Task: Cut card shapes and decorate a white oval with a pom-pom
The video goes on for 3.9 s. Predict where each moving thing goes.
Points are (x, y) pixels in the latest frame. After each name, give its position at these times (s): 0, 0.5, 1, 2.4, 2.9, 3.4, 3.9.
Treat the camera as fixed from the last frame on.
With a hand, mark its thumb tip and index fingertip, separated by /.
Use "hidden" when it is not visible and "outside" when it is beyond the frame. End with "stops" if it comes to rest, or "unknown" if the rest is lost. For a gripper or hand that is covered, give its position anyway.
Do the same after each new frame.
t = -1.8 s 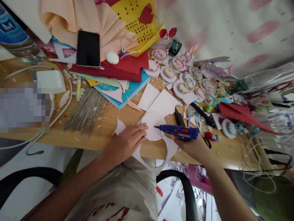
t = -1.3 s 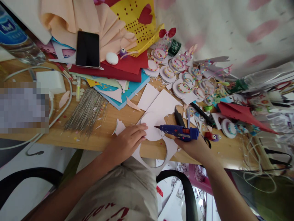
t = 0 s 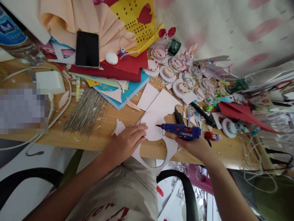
blue hot glue gun: hidden hidden (182, 131) (191, 130) (198, 129) (201, 129) (201, 129)

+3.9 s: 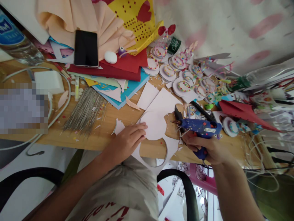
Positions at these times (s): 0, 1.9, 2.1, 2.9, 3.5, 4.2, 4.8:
blue hot glue gun: (201, 128) (182, 127) (185, 128) (191, 128) (190, 133) (182, 130) (185, 132)
right hand: (186, 140)/(195, 142) (171, 134)/(173, 135) (174, 136)/(178, 137) (179, 137)/(179, 137) (180, 142)/(182, 142) (175, 137)/(179, 142) (176, 137)/(181, 141)

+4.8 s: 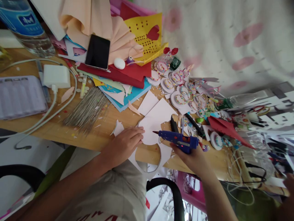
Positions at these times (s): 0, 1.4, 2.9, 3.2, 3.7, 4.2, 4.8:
right hand: (172, 144)/(176, 149) (174, 145)/(177, 149) (170, 144)/(172, 145) (172, 144)/(174, 146) (173, 143)/(176, 146) (171, 141)/(173, 143) (170, 140)/(171, 141)

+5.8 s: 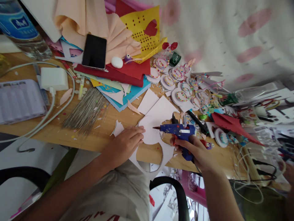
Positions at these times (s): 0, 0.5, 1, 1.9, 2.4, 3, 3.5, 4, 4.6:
blue hot glue gun: (180, 131) (181, 132) (177, 132) (191, 131) (212, 139) (219, 141) stops
left hand: (141, 140)/(146, 138) (141, 140)/(147, 138) (141, 139)/(147, 137) (143, 140)/(148, 140) (159, 125)/(158, 124) (154, 126)/(159, 126) (152, 129)/(159, 124) (144, 136)/(157, 127) (144, 136)/(156, 127)
right hand: (175, 139)/(175, 142) (172, 141)/(176, 140) (173, 141)/(176, 139) (181, 136)/(183, 140) (208, 140)/(202, 140) (215, 141)/(207, 142) stops

